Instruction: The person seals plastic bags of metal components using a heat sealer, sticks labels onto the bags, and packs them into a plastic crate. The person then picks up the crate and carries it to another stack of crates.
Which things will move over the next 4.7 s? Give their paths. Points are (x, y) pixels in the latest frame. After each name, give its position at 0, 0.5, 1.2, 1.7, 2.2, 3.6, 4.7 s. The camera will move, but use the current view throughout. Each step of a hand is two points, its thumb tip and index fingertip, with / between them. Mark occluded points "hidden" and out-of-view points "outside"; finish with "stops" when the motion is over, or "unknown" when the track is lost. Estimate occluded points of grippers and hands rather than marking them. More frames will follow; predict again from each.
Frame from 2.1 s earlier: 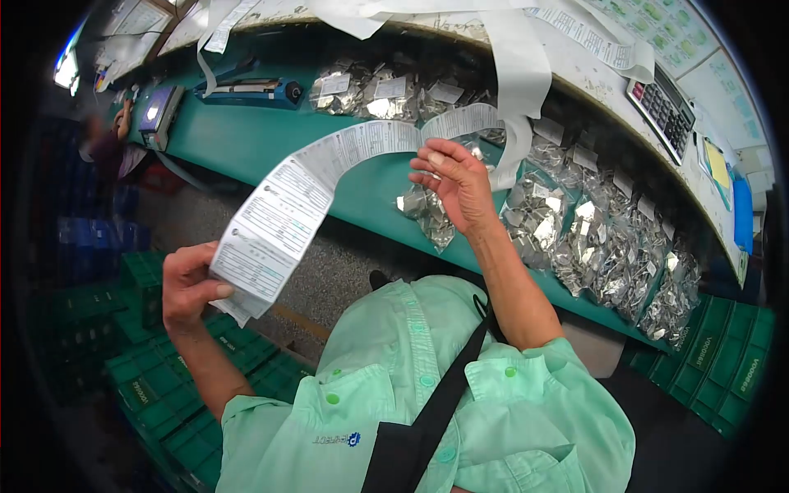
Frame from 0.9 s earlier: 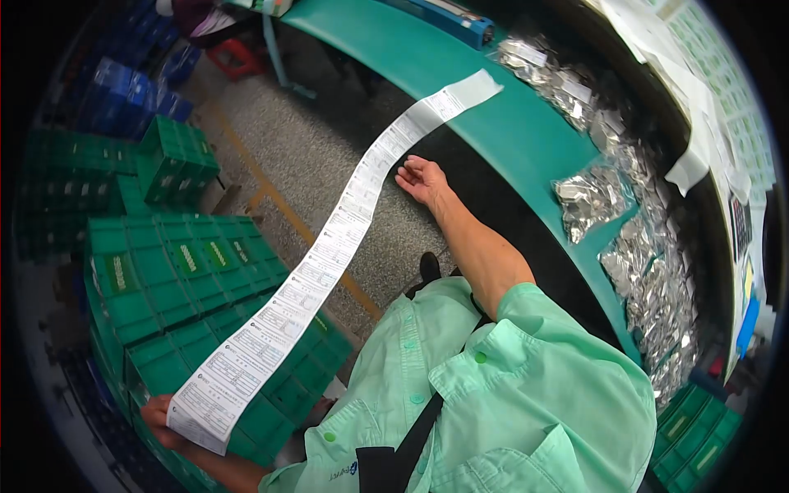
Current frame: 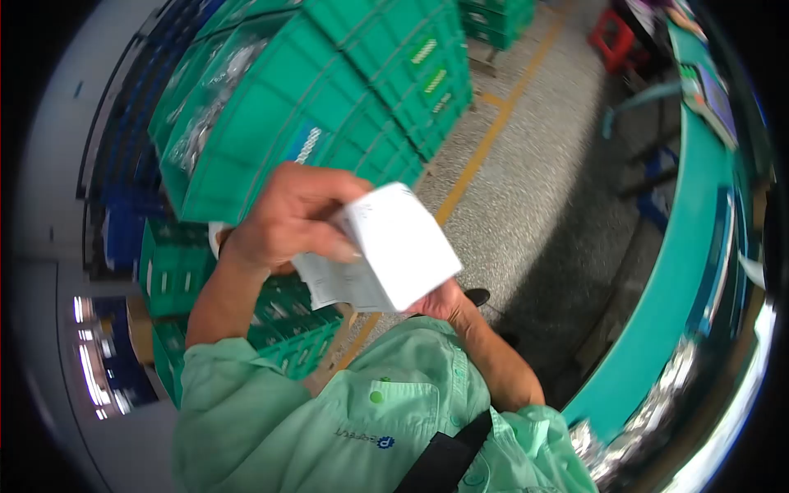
long strip of printed labels: (388, 253) (422, 288) (413, 321) (414, 288) (531, 281) (578, 443) (557, 449)
left hand: (343, 260)/(368, 217) (380, 290)/(393, 251) (326, 370)/(339, 345) (311, 347)/(317, 336) (454, 242)/(465, 250) (541, 440)/(557, 434) (529, 460)/(538, 461)
right hand: (431, 251)/(397, 273) (413, 302)/(396, 316) (505, 232)/(473, 228) (570, 191)/(543, 164) (528, 293)/(532, 273) (596, 452)/(601, 442) (542, 469)/(545, 466)

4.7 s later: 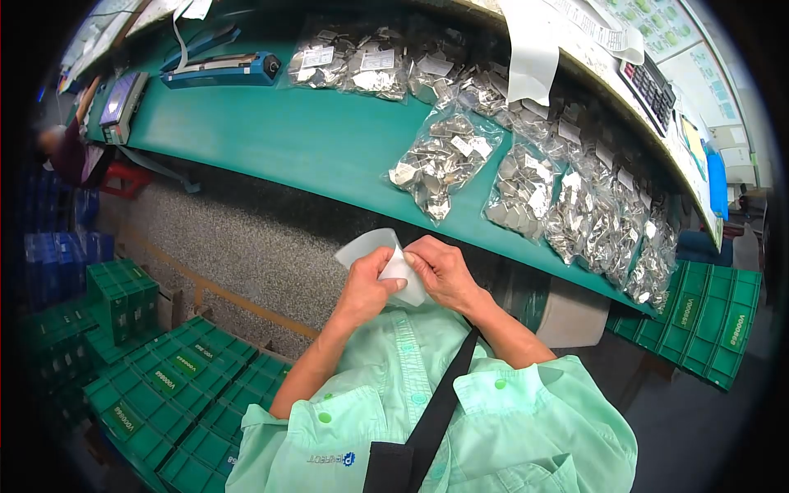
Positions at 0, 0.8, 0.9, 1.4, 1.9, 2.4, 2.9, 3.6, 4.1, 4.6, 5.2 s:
long strip of printed labels: (374, 253) (384, 258) (372, 253) (348, 272) (368, 278) (411, 251) (480, 285) (551, 320) (566, 262) (565, 260) (571, 262)
white printed label: (398, 265) (417, 232) (442, 209) (439, 160) stops
white printed label: hidden hidden hidden hidden hidden hidden hidden (546, 305) (601, 223) (674, 221) (661, 220)
left hand: (401, 282)/(403, 265) (373, 277)/(374, 257) (356, 280)/(356, 259) (340, 290)/(337, 269) (362, 294)/(356, 274) (412, 260)/(393, 241) (466, 302)/(460, 274) (545, 312)/(548, 298) (562, 290)/(558, 275) (568, 282)/(560, 270) (573, 278)/(567, 264)
right hand: (408, 261)/(407, 254) (436, 215)/(432, 221) (461, 192)/(454, 198) (415, 185)/(429, 168) (413, 165)/(428, 131) (440, 200)/(437, 160) (488, 288)/(479, 278) (556, 297)/(553, 293) (614, 212)/(609, 214) (682, 216)/(680, 215) (655, 228)/(662, 221)

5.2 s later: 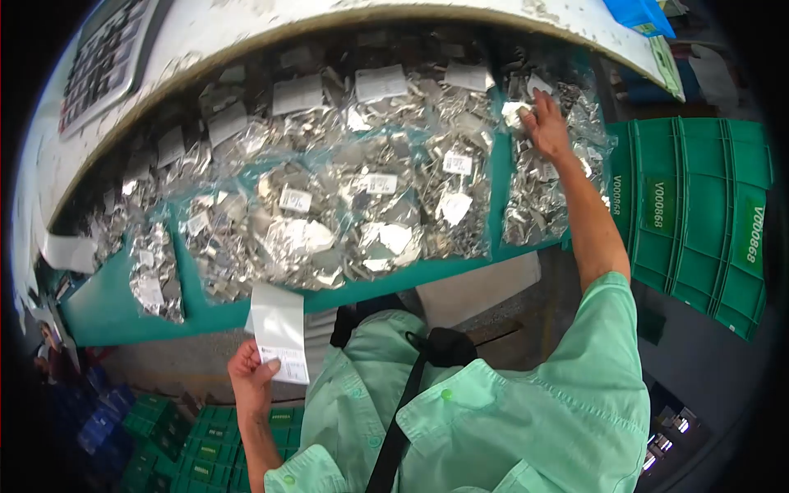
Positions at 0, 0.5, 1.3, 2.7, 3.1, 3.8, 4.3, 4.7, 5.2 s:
long strip of printed labels: (280, 333) (280, 382) (380, 387) (445, 273) (450, 269) (446, 378) (458, 369) (451, 324) (451, 309)
white printed label: hidden (287, 362) (387, 375) (592, 116) stops
white printed label: hidden hidden hidden hidden (449, 282) (456, 377) (481, 350) (621, 225) (602, 194)
white printed label: hidden hidden hidden hidden hidden hidden hidden (457, 393) (462, 370)
left hand: (277, 363)/(268, 344) (273, 383)/(261, 359) (384, 390)/(382, 367) (425, 325)/(423, 305) (445, 295)/(434, 265) (442, 385)/(449, 360) (452, 386)/(465, 349) (416, 375)/(425, 350) (418, 362)/(425, 339)
right hand: (525, 110)/(538, 89) (310, 404)/(289, 377) (389, 364)/(391, 358) (587, 140)/(594, 127) (497, 325)/(522, 253) (458, 378)/(468, 364) (501, 331)/(496, 330) (634, 221)/(631, 218) (594, 212)/(604, 200)

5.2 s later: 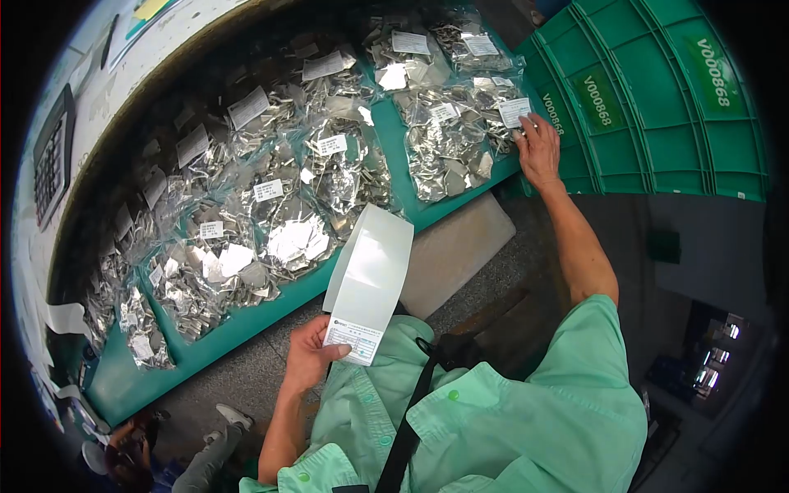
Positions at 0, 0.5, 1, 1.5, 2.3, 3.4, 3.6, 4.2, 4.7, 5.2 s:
long strip of printed labels: (367, 286) (323, 296) (313, 353) (336, 375) (333, 359) (291, 406) (309, 404) (287, 399) (270, 397) (274, 425)
white printed label: (353, 341) (332, 314) (318, 319) (345, 369) (452, 155) stops
white printed label: hidden hidden hidden hidden (331, 366) (299, 412) (316, 410) (358, 186) (348, 205) (348, 205)
white printed label: hidden hidden hidden hidden hidden hidden hidden (290, 415) (270, 395) (279, 378)
left hand: (349, 349)/(349, 323) (317, 329)/(312, 305) (318, 378)/(310, 354) (343, 390)/(338, 370) (327, 372)/(321, 353) (305, 419)/(296, 406) (314, 418)/(306, 404) (279, 426)/(271, 408) (258, 411)/(248, 396) (277, 434)/(266, 420)
right hand: (516, 135)/(522, 118) (462, 166)/(481, 124) (334, 368)/(324, 339) (333, 361)/(334, 357) (450, 205)/(447, 192) (292, 415)/(287, 407) (303, 402)/(304, 398) (358, 184)/(358, 179) (328, 353)/(309, 327) (280, 424)/(263, 406)

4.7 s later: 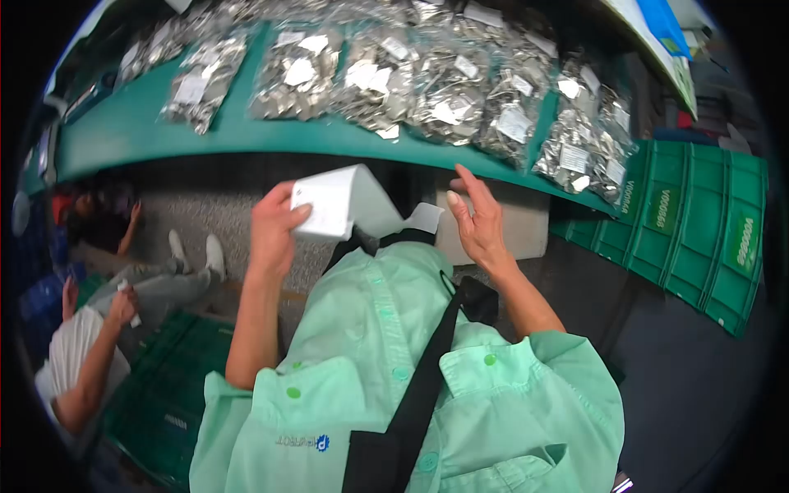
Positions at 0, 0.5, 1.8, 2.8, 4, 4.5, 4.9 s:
long strip of printed labels: (339, 203) (329, 231) (308, 216) (266, 278) (240, 247) (188, 274) (189, 284)
white printed label: (318, 210) (350, 198) (448, 105) stops
white printed label: hidden hidden (299, 230) (311, 234) (385, 87) stops
white printed label: hidden hidden hidden hidden (255, 253) (207, 246) (207, 268)
left hand: (311, 209)/(310, 187) (322, 242)/(321, 220) (284, 231)/(284, 213) (278, 268)/(275, 250) (237, 259)/(234, 245) (200, 291)/(196, 268) (205, 290)/(200, 275)
right hand: (448, 198)/(459, 164) (353, 227)/(356, 194) (420, 167)/(426, 140) (263, 257)/(265, 248) (297, 194)/(286, 160) (204, 278)/(191, 246) (193, 287)/(184, 273)

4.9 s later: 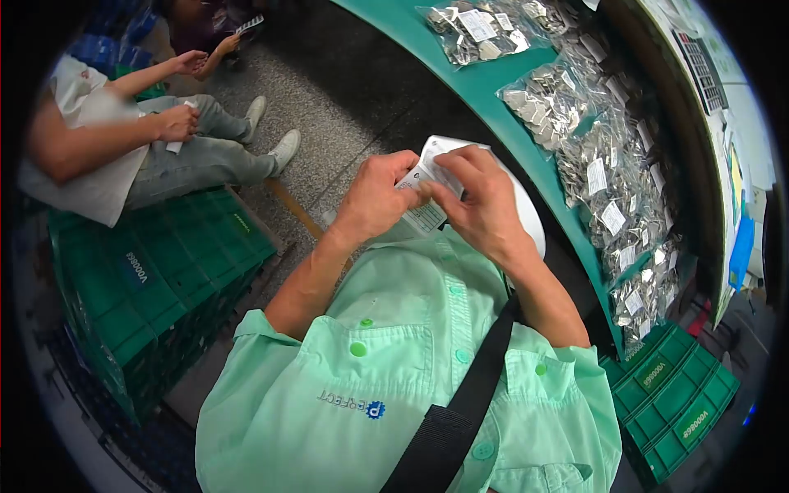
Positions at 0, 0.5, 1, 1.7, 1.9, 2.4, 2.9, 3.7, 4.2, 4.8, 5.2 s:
long strip of printed labels: (432, 179) (418, 175) (388, 132) outside outside hidden outside outside stops
white printed label: (425, 176) (437, 156) (566, 100) (566, 110) stops
left hand: (422, 195)/(427, 178) (425, 159)/(429, 147) (381, 114)/(382, 106) outside unknown
right hand: (436, 186)/(442, 165) (456, 127)/(452, 131) (556, 104)/(564, 95) outside outside outside unknown

